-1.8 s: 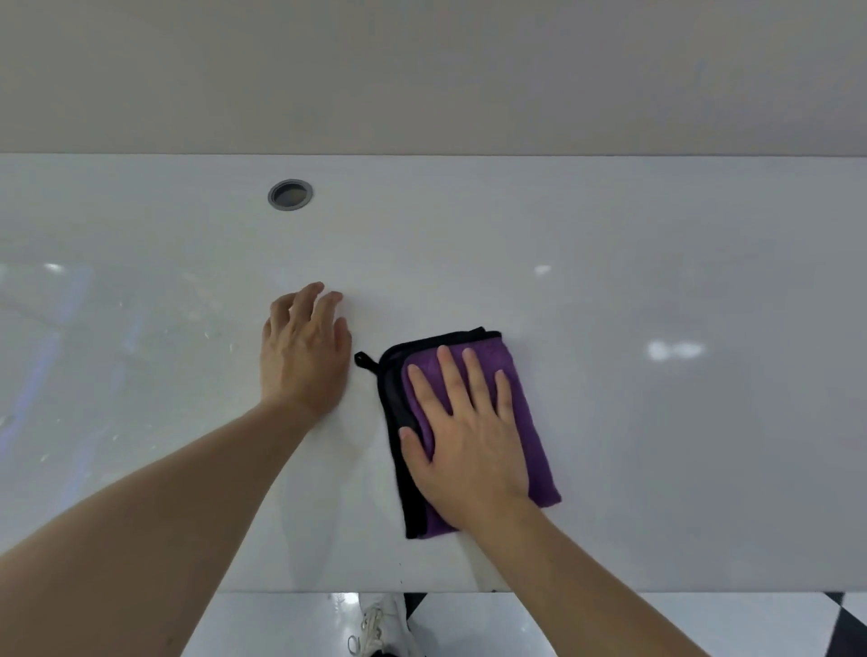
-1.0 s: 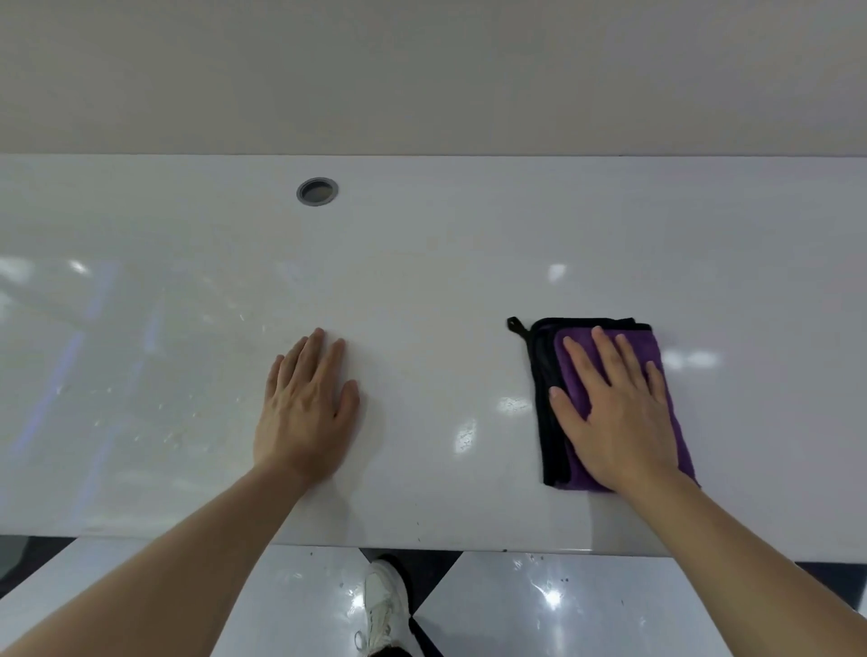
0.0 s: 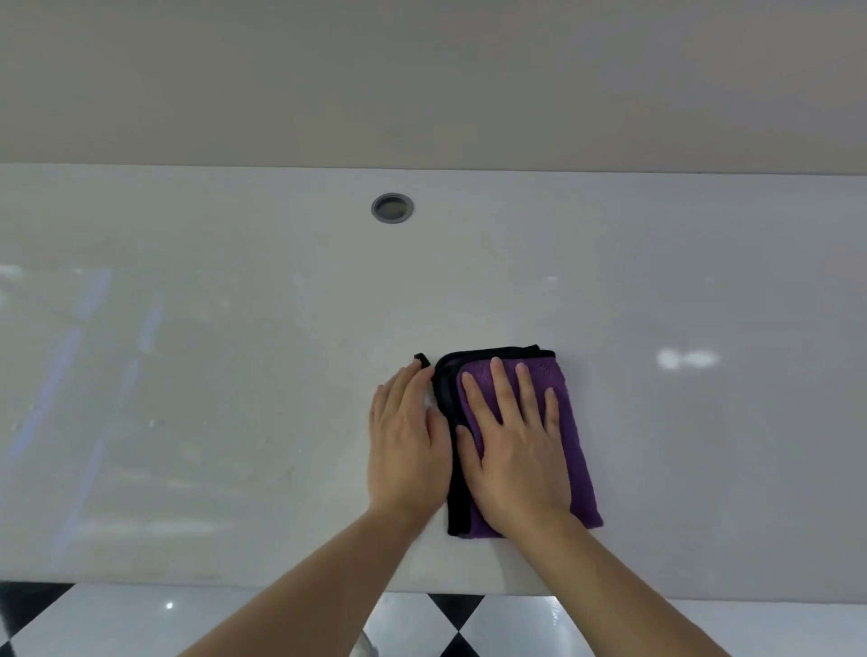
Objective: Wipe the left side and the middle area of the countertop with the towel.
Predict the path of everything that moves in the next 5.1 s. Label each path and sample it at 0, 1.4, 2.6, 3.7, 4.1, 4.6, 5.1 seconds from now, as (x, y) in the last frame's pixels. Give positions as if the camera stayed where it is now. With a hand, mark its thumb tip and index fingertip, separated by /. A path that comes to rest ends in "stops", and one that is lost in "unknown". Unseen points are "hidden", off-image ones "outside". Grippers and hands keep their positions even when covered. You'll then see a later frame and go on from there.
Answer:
purple towel with black trim: (515, 442) (465, 271) (417, 209) (378, 218) (453, 210) (375, 231) (325, 269)
left hand: (426, 406)/(424, 364) (261, 232)/(253, 209) (258, 227)/(246, 202) (257, 230)/(246, 205) (258, 228)/(246, 205) (253, 228)/(245, 205) (242, 223)/(245, 206)
right hand: (467, 424)/(473, 374) (434, 255)/(445, 225) (383, 194)/(399, 170) (340, 211)/(353, 180) (418, 199)/(438, 172) (333, 220)/(356, 192) (284, 263)/(304, 225)

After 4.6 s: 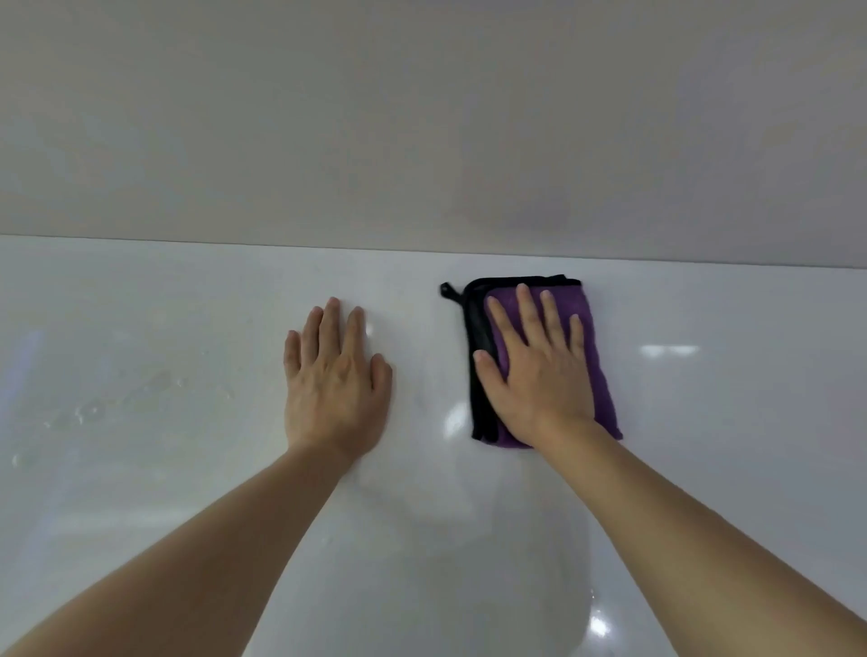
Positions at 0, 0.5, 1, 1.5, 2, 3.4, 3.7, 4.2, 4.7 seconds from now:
purple towel with black trim: (538, 362) (483, 424) (641, 415) (610, 470) (493, 572) outside outside outside outside
left hand: (372, 355)/(350, 312) (363, 355)/(351, 314) (378, 363)/(366, 324) (351, 498)/(354, 441) (358, 526)/(360, 458) (374, 645)/(357, 565) outside/(358, 632) outside/(357, 641) outside/(353, 641)
right hand: (484, 347)/(499, 297) (428, 418)/(443, 353) (591, 395)/(617, 342) (550, 451)/(570, 388) (427, 569)/(448, 479) outside/(511, 590) outside/(485, 632) outside/(677, 630) outside

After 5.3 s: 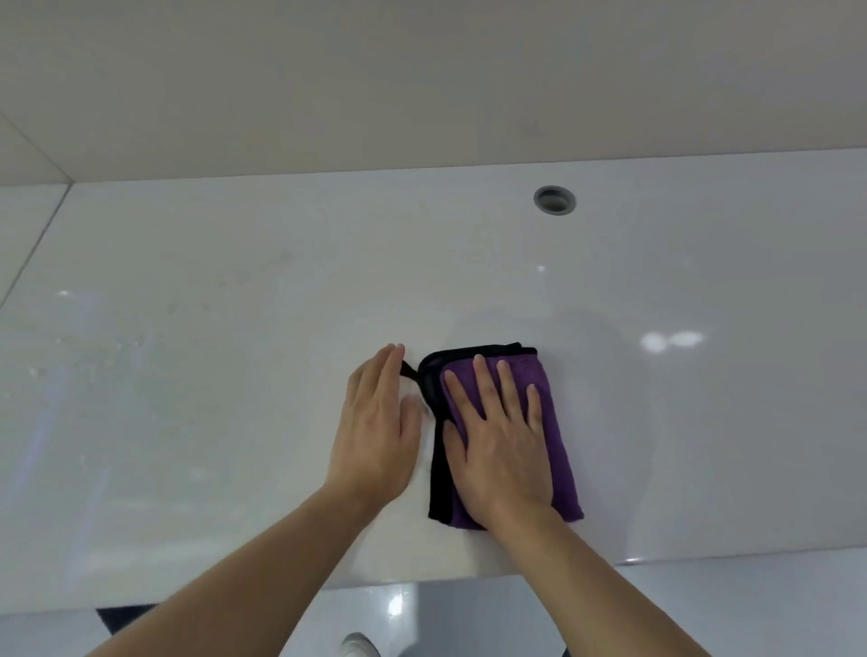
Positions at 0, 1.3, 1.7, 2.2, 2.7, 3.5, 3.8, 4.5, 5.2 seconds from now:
purple towel with black trim: (497, 436) (451, 248) (447, 224) (443, 218) (340, 225) (460, 209) (438, 213) (341, 239) (452, 222)
left hand: (403, 394)/(394, 346) (260, 221)/(250, 204) (257, 224)/(249, 207) stops
right hand: (452, 420)/(455, 369) (425, 236)/(423, 209) (419, 214)/(419, 189) (416, 206)/(420, 183) (299, 217)/(308, 191) (430, 198)/(443, 175) (404, 203)/(421, 179) (300, 233)/(309, 202) (417, 213)/(435, 185)

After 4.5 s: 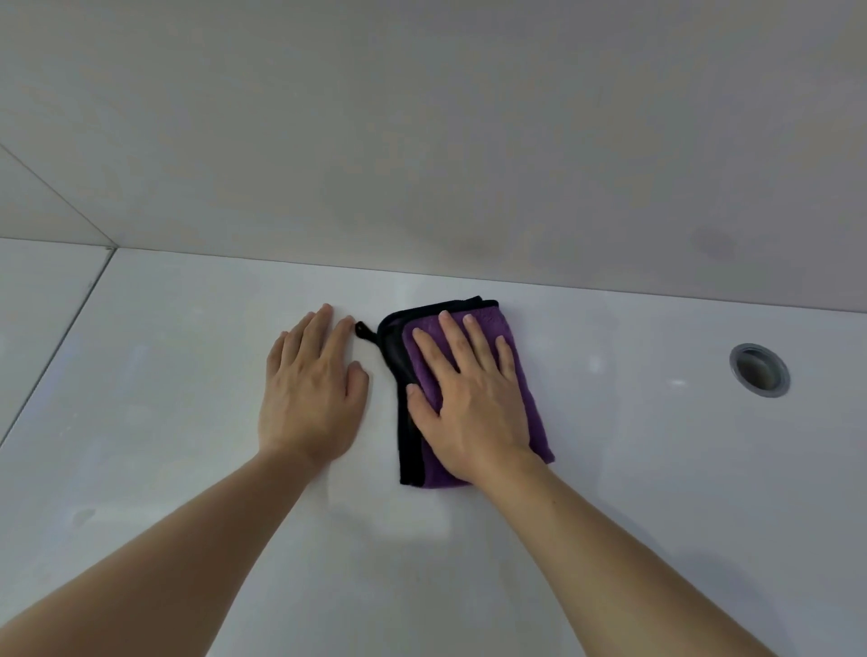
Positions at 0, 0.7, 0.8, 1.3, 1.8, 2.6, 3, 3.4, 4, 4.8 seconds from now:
purple towel with black trim: (466, 393) (620, 387) (611, 393) (484, 487) (536, 505) (600, 479) (524, 534) (410, 609) (614, 622) outside
left hand: (349, 363)/(342, 321) (350, 363)/(339, 322) (349, 363)/(338, 322) (343, 360)/(343, 321) (344, 367)/(356, 341) (304, 587)/(311, 512) (303, 588)/(308, 516) (301, 587)/(308, 512) (303, 594)/(304, 518) (303, 590)/(310, 531)
right hand: (414, 381)/(425, 327) (572, 365)/(594, 320) (561, 372)/(583, 325) (427, 469)/(451, 404) (485, 482)/(504, 417) (551, 455)/(565, 399) (462, 514)/(489, 441) (340, 601)/(372, 509) (552, 600)/(577, 512) outside/(434, 600)

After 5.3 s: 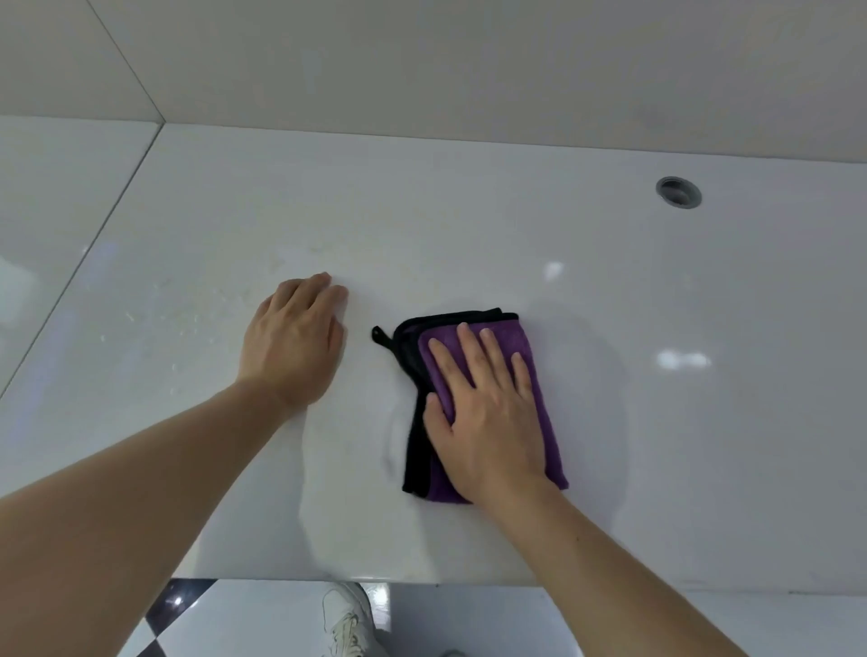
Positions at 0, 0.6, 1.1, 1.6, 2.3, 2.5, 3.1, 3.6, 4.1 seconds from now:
purple towel with black trim: (480, 406) (604, 408) (404, 466) (531, 479) (394, 422) (336, 381) (325, 240) (385, 197) (403, 185)
left hand: (328, 319)/(334, 298) (299, 377)/(304, 348) (290, 384)/(300, 349) (283, 382)/(296, 346) (176, 359)/(193, 320) (120, 339)/(135, 302) (132, 225)/(139, 199) (155, 184)/(160, 162) (154, 187)/(159, 164)
right hand: (436, 392)/(440, 337) (558, 388)/(569, 341) (349, 452)/(366, 388) (493, 464)/(493, 402) (369, 393)/(375, 351) (318, 352)/(332, 313) (315, 208)/(329, 188) (378, 172)/(388, 152) (374, 166)/(400, 140)

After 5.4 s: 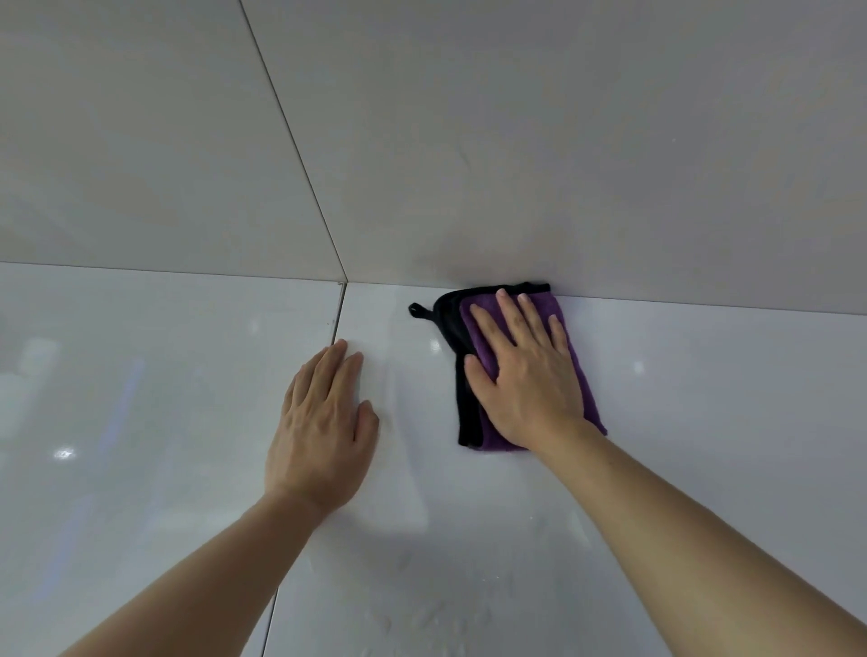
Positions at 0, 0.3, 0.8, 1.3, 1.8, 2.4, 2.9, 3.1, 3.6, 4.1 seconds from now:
purple towel with black trim: (522, 367) (609, 372) (670, 376) (476, 388) (484, 407) (677, 451) (507, 505) (441, 511) (422, 515) (588, 545)
left hand: (361, 403)/(351, 356) (361, 404)/(352, 358) (361, 404)/(350, 358) (356, 402)/(350, 358) (356, 401)/(351, 356) (356, 413)/(359, 392) (318, 541)/(320, 480) (307, 554)/(312, 490) (304, 556)/(311, 489) (307, 549)/(311, 491)
right hand: (473, 353)/(482, 304) (565, 355)/(578, 308) (625, 354)/(647, 310) (425, 376)/(435, 323) (436, 400)/(440, 344) (629, 431)/(640, 376) (449, 490)/(467, 420) (382, 498)/(405, 428) (365, 504)/(384, 436) (536, 527)/(552, 452)

